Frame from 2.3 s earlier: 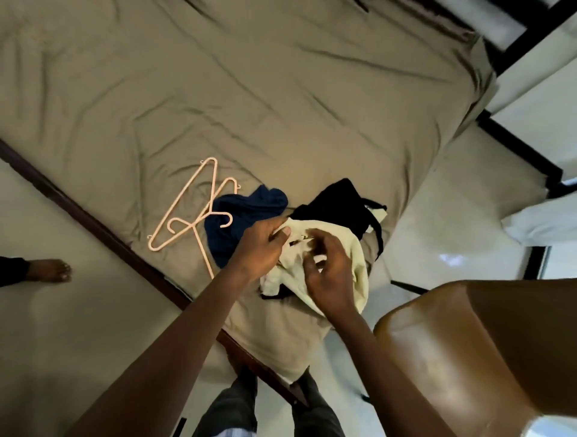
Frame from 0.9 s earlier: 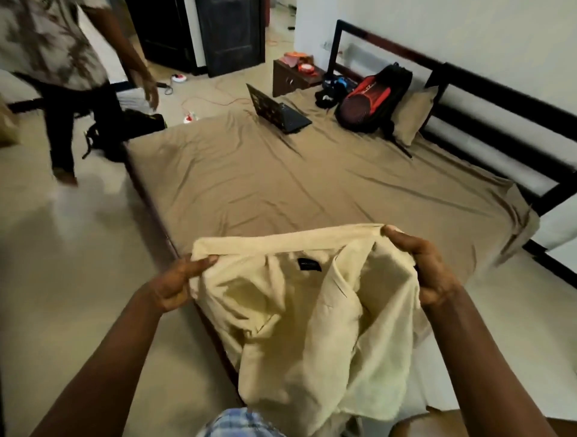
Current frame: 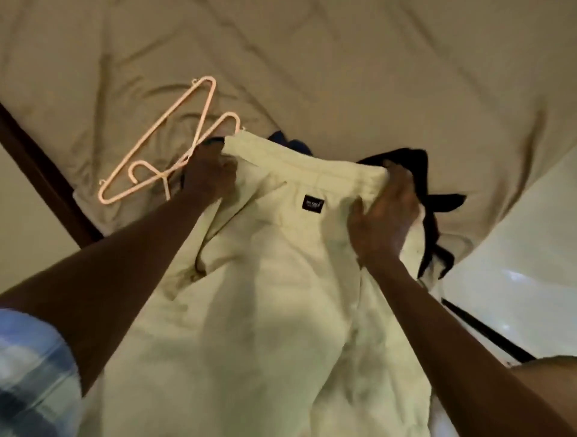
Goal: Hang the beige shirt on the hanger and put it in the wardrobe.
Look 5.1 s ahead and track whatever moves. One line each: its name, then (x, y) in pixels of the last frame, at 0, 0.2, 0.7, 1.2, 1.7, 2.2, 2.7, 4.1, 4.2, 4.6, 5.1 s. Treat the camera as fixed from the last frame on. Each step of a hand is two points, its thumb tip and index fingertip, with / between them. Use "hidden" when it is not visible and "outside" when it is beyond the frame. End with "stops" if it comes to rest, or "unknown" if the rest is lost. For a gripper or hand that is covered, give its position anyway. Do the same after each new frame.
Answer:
beige button-up shirt: (275, 302) (268, 292) (256, 284) (262, 291) (272, 301) (282, 308) (268, 298) (281, 296) (281, 298) (280, 299) (290, 311)
peach plastic hanger: (165, 169) (165, 161) (154, 132) (202, 94) (259, 194) (338, 186) (333, 207) (329, 215) stops
left hand: (235, 163)/(231, 154) (193, 168)/(186, 156) (142, 145)/(145, 139) (162, 139)/(179, 128) (230, 215)/(239, 214) (309, 199)/(308, 201) (234, 180)/(223, 173) (260, 161)/(257, 157) (260, 160)/(260, 157) (252, 152)/(250, 150) (271, 217)/(272, 204)
right hand: (358, 202)/(386, 170) (270, 217)/(284, 184) (269, 219)/(286, 188) (275, 225)/(291, 192) (395, 230)/(393, 238) (360, 218)/(361, 204) (324, 245)/(336, 226) (378, 216)/(384, 204) (378, 213)/(388, 203) (399, 194)/(404, 210) (378, 258)/(384, 254)

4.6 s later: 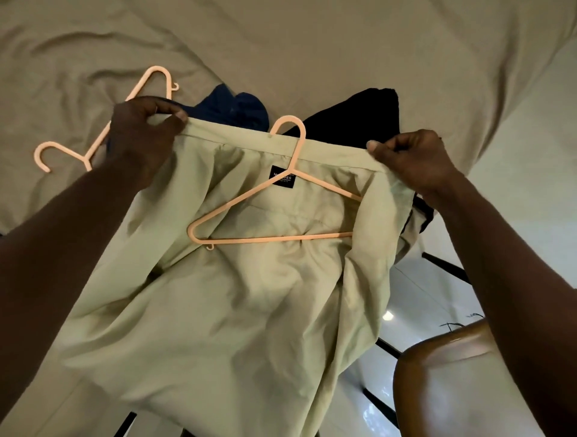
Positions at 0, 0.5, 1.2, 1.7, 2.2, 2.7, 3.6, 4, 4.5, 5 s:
beige button-up shirt: (248, 284) (257, 296) (284, 307) (290, 309) (293, 309) (289, 310) (286, 309) (282, 308) (284, 303) (280, 298)
left hand: (184, 111)/(183, 108) (216, 187)/(215, 170) (303, 216)/(301, 219) (302, 227)/(306, 215) (302, 227)/(301, 220) (297, 230)/(294, 224) (299, 233)/(295, 230) (304, 233)/(299, 228) (300, 220)/(304, 225) (298, 221)/(304, 222)
right hand: (368, 141)/(377, 160) (353, 219)/(359, 214) (314, 226)/(318, 240) (308, 238)/(308, 234) (312, 239)/(311, 235) (310, 243)/(304, 234) (308, 237)/(307, 234) (314, 231)/(308, 233) (308, 228)/(307, 230) (310, 221)/(307, 221)

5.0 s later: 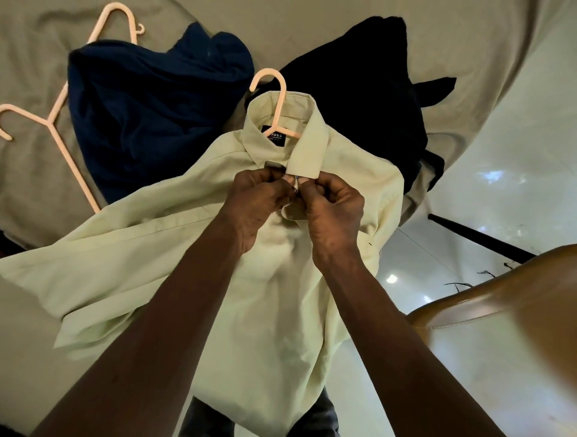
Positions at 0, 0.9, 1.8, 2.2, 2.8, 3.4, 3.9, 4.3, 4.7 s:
beige button-up shirt: (275, 266) (279, 267) (279, 271) (273, 271) (269, 270) (265, 277) (268, 286) (269, 296) (263, 294)
left hand: (291, 182)/(298, 182) (293, 183)/(295, 190) (293, 178)/(293, 180) (295, 185)/(299, 184) (257, 206)/(254, 197) (259, 229)/(257, 229) (265, 249)/(264, 247) (270, 259)/(270, 250) (271, 255)/(269, 256)
right hand: (304, 182)/(301, 181) (306, 187)/(301, 186) (302, 193)/(300, 185) (303, 188)/(296, 187) (287, 209)/(302, 197) (300, 221)/(301, 230) (280, 250)/(287, 251) (276, 269)/(276, 265) (280, 266)/(279, 263)

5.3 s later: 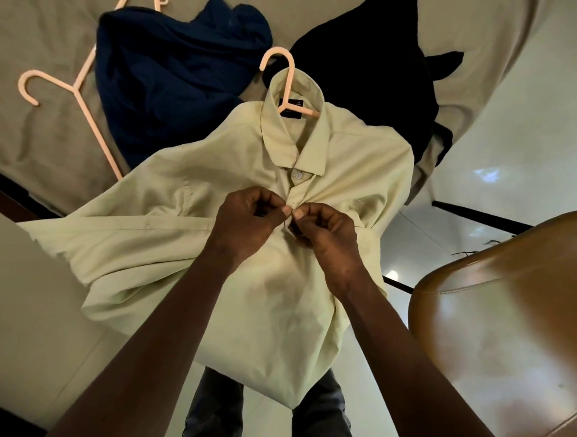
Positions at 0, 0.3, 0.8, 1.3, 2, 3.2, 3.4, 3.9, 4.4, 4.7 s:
beige button-up shirt: (279, 248) (283, 240) (283, 215) (274, 214) (261, 201) (251, 195) (251, 192) (249, 190) (243, 189) (231, 192)
peach plastic hanger: (285, 105) (285, 105) (273, 80) (277, 78) (278, 40) stops
left hand: (288, 207)/(283, 204) (308, 170)/(307, 146) (319, 96)/(299, 105) (287, 76)/(290, 48) (241, 170)/(230, 152) (251, 201)/(245, 205) (252, 207)/(256, 207) (253, 208)/(254, 204) (245, 204)/(249, 206) (250, 217)/(240, 220)
right hand: (296, 214)/(294, 216) (304, 211)/(300, 212) (304, 168)/(307, 165) (283, 177)/(296, 176) (288, 198)/(285, 198) (265, 206)/(263, 207) (265, 208)/(263, 205) (263, 208)/(260, 207) (256, 209)/(256, 209) (248, 214)/(252, 206)

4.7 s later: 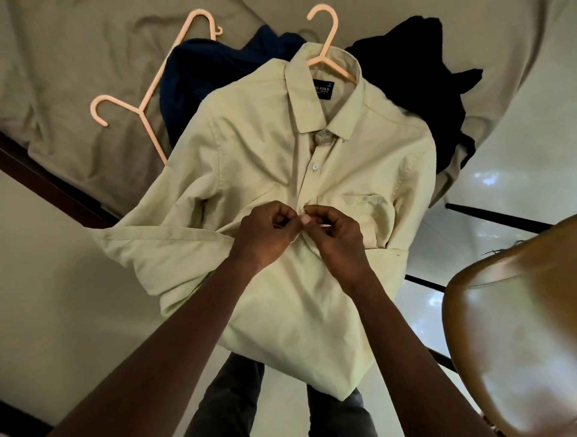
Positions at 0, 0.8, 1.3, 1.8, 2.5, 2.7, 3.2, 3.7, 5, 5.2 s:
beige button-up shirt: (288, 198) (305, 229) (306, 237) (305, 240) (302, 239) (296, 237) (299, 240) (303, 251) (303, 263) (299, 266)
left hand: (308, 220)/(297, 224) (300, 270)/(300, 264) (304, 273)/(302, 270) (302, 270)/(304, 272) (296, 265)/(303, 269) (286, 291)/(283, 280) (274, 319)/(274, 311) (295, 337)/(293, 334) (291, 333)/(297, 333) (271, 376)/(297, 353)
right hand: (306, 217)/(307, 210) (306, 275)/(303, 271) (310, 280)/(311, 275) (313, 281)/(310, 279) (311, 272)/(306, 273) (296, 310)/(304, 286) (305, 322)/(306, 321) (300, 340)/(301, 335) (298, 346)/(301, 337) (283, 370)/(300, 342)

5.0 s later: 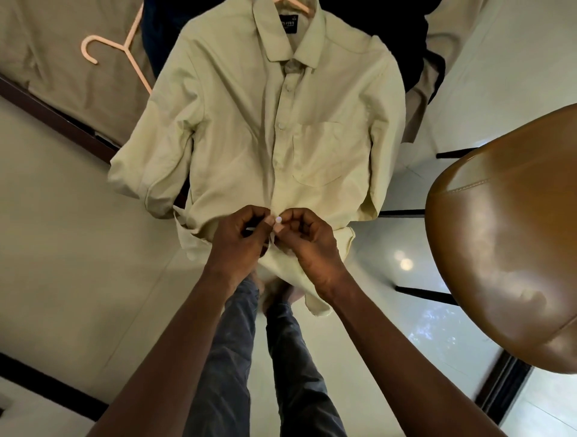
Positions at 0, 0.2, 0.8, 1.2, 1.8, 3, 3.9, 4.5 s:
beige button-up shirt: (275, 149) (270, 148) (257, 165) (272, 180) (269, 184) (269, 184) (274, 180) (277, 182)
left hand: (270, 220)/(275, 220) (254, 260)/(274, 229) (237, 255)/(232, 257) (255, 280)/(256, 271) (274, 285)/(272, 280) (272, 280)/(274, 279) (290, 275)/(280, 258) (302, 263)/(298, 265)
right hand: (276, 227)/(280, 222) (264, 248)/(279, 226) (289, 260)/(290, 254) (287, 286)/(291, 283) (280, 292)/(282, 286) (282, 282)/(283, 282) (298, 228)/(312, 244) (302, 253)/(312, 257)

